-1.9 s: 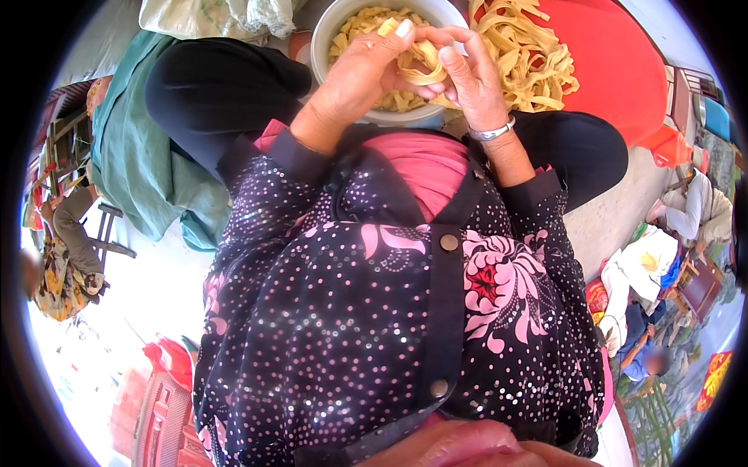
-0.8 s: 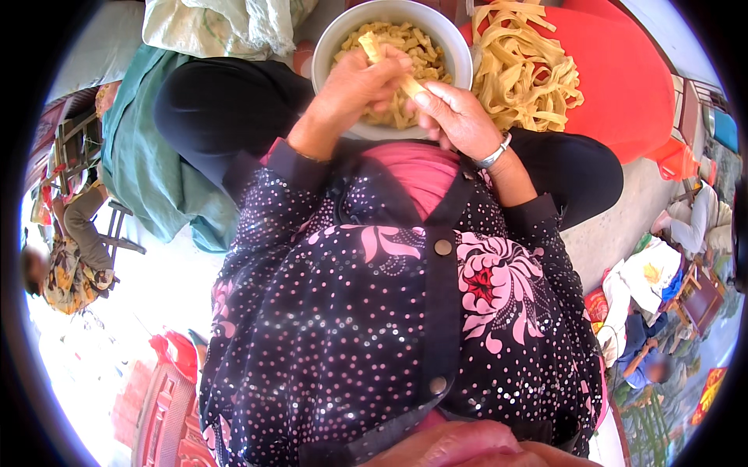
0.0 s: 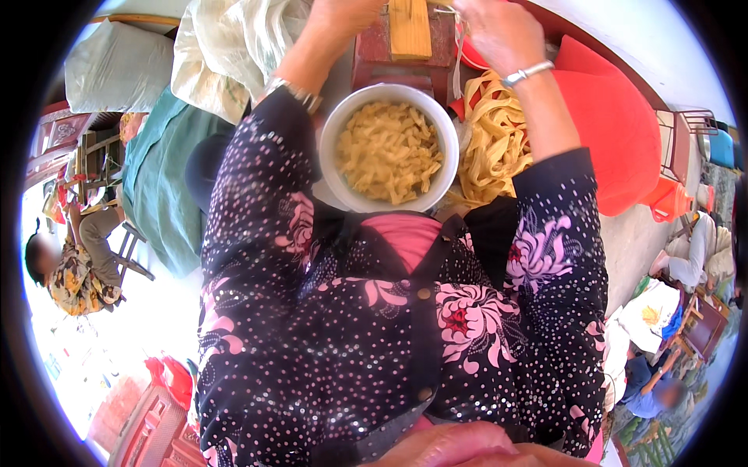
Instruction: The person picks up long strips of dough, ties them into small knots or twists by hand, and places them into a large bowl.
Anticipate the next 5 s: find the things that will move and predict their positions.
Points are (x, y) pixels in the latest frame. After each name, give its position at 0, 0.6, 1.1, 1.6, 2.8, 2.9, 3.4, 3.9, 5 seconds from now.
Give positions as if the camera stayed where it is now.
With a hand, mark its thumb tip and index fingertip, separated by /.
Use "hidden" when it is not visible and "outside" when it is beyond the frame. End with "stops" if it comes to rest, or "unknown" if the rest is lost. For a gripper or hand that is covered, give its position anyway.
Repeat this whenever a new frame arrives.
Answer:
yellow dough strip: (437, 4) (376, 194) (376, 175) (375, 160) (382, 185) (380, 185) (372, 195) (381, 182) (361, 32)
left hand: outside (378, 190)/(378, 188) (364, 160)/(374, 166) (365, 174)/(370, 160) (387, 191)/(396, 159) (390, 185)/(394, 156) (359, 164)/(397, 175) (354, 149)/(384, 157) (316, 19)/(331, 26)
right hand: (456, 5)/(471, 14) (351, 225)/(355, 218) (383, 203)/(368, 206) (385, 162)/(380, 172) (402, 175)/(388, 186) (396, 177)/(384, 188) (401, 180)/(399, 171) (410, 198)/(412, 196) (408, 46)/(434, 49)

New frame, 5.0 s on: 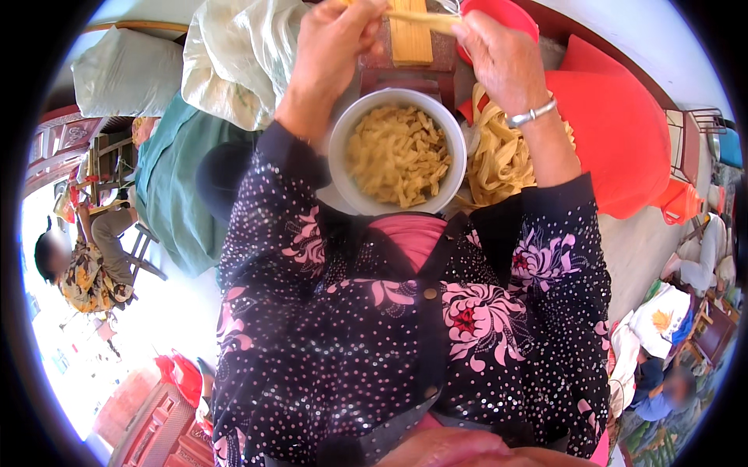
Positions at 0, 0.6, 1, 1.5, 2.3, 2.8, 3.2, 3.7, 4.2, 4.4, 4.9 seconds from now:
yellow dough strip: (411, 16) (411, 146) (382, 192) (415, 144) (400, 164) (396, 161) (410, 169) (419, 169) (412, 163) (415, 156) (409, 157)
left hand: (375, 2)/(386, 9) (388, 134)/(385, 138) (401, 152)/(422, 163) (392, 149)/(401, 157) (396, 170)/(398, 157) (396, 164)/(397, 159) (413, 164)/(416, 158) (414, 148)/(425, 148) (406, 141)/(422, 142) (410, 153)/(425, 139) (403, 134)/(415, 132)
right hand: (451, 30)/(469, 35) (425, 155)/(434, 153) (389, 202)/(388, 205) (421, 159)/(417, 157) (402, 174)/(406, 164) (397, 173)/(411, 157) (418, 162)/(419, 166) (433, 158)/(424, 170) (430, 148)/(413, 162) (432, 141)/(418, 153) (421, 139)/(409, 141)

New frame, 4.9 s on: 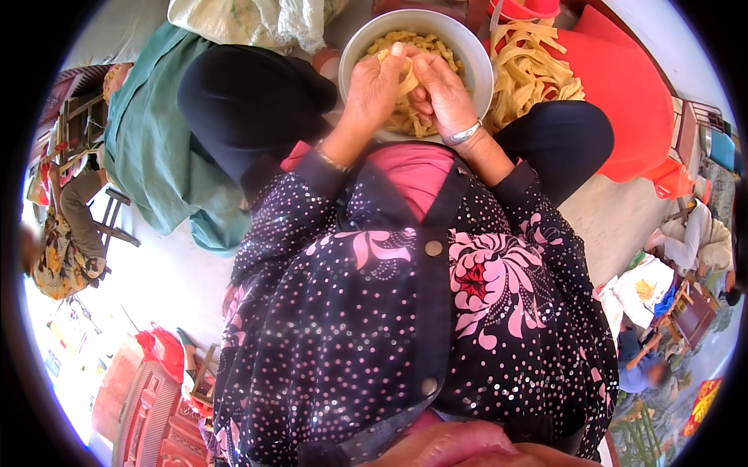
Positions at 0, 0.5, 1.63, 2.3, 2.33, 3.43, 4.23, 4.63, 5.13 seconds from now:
yellow dough strip: (407, 77) (409, 84) (392, 81) (406, 71) (407, 72) (420, 69) (412, 81) (399, 67) (398, 70)
left hand: (403, 47)/(415, 51) (372, 44)/(417, 58) (376, 64)/(376, 65) (362, 61)/(383, 64) (358, 56)/(382, 62) (420, 74)/(436, 71) (413, 69)/(414, 71) (395, 63)/(406, 66) (388, 72)/(394, 78)
right hand: (423, 57)/(406, 61) (453, 69)/(432, 81) (429, 103)/(434, 99) (465, 87)/(472, 73) (468, 85)/(474, 71) (422, 76)/(406, 45) (404, 87)/(404, 94) (415, 77)/(417, 83) (410, 80)/(420, 76)

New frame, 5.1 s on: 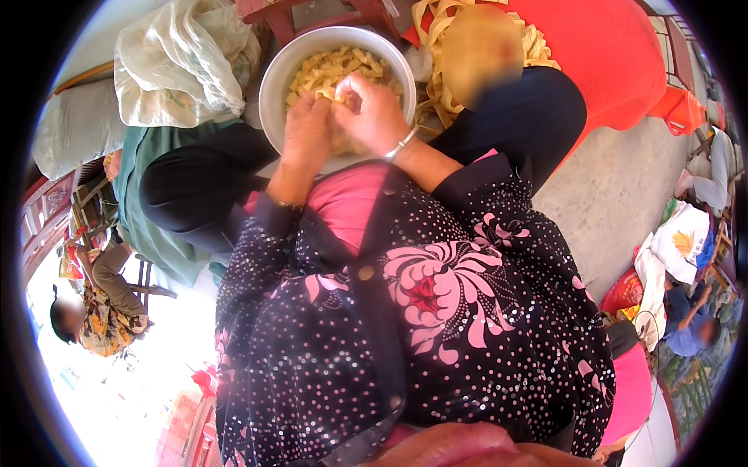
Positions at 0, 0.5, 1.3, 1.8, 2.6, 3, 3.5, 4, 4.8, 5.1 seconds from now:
yellow dough strip: (327, 96) (319, 95) (321, 107) (330, 107) (318, 99) (319, 105) (328, 106) (344, 97) (350, 92) (341, 81)
left hand: (324, 98)/(333, 101) (323, 102)/(327, 94) (329, 115)/(333, 107) (334, 120)/(332, 108) (319, 109)/(318, 94) (314, 110)/(313, 99) (328, 112)/(327, 99) (332, 113)/(340, 98) (338, 112)/(349, 92) (324, 109)/(330, 76)
right hand: (336, 104)/(343, 96) (333, 106)/(330, 93) (332, 108)/(330, 103) (331, 114)/(335, 105) (326, 104)/(327, 99) (330, 90)/(327, 91) (334, 90)/(331, 97) (349, 67)/(348, 71) (356, 69)/(356, 74) (358, 62)/(352, 77)

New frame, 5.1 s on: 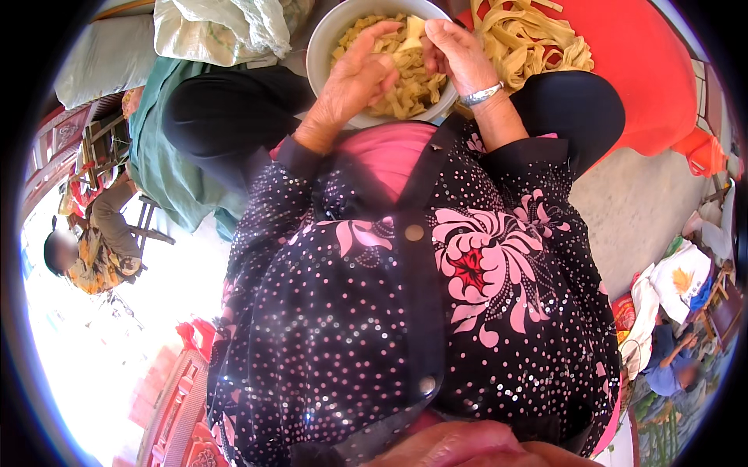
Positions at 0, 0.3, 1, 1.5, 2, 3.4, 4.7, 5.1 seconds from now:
yellow dough strip: (410, 37) (410, 45) (406, 61) outside outside hidden hidden hidden
left hand: (389, 59)/(400, 30) (393, 57)/(407, 31) (385, 69)/(388, 54) outside outside (380, 87)/(382, 83) (367, 87)/(368, 83) (365, 79)/(365, 75)
right hand: (431, 23)/(419, 37) (404, 42)/(396, 57) (422, 50)/(418, 53) outside outside (546, 41)/(545, 45) (524, 47)/(525, 51) (521, 49)/(520, 52)

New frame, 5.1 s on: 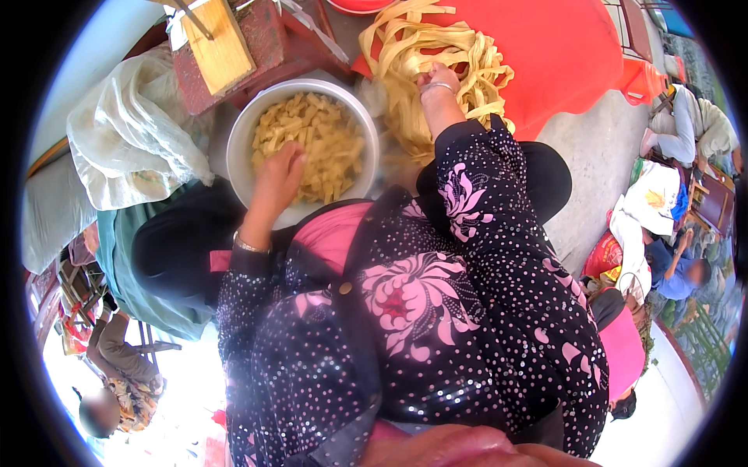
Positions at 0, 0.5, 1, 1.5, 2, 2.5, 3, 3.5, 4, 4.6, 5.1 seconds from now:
long yellow dough strip: (423, 72) (449, 46) (440, 38) (424, 44) (356, 63) (352, 85) (381, 112) (418, 93) (392, 98) (345, 124) (328, 149)
left hand: (301, 157)/(301, 152) (303, 154)/(302, 151) (301, 155)/(301, 151) (314, 141)/(315, 129) (351, 97)/(342, 87) (358, 105)/(368, 106) (327, 91)/(352, 96) (342, 83)/(361, 85) (377, 93)/(393, 98) (353, 152)/(356, 138) (313, 147)/(330, 154)
right hand: (435, 62)/(436, 64) (448, 46)/(456, 49) (455, 29)/(462, 33) (437, 32)/(439, 31) (353, 117)/(353, 107) (363, 102)/(366, 91) (468, 52)/(464, 54) (597, 65)/(586, 54) (454, 30)/(446, 31) (346, 144)/(338, 147) (279, 252)/(271, 248)

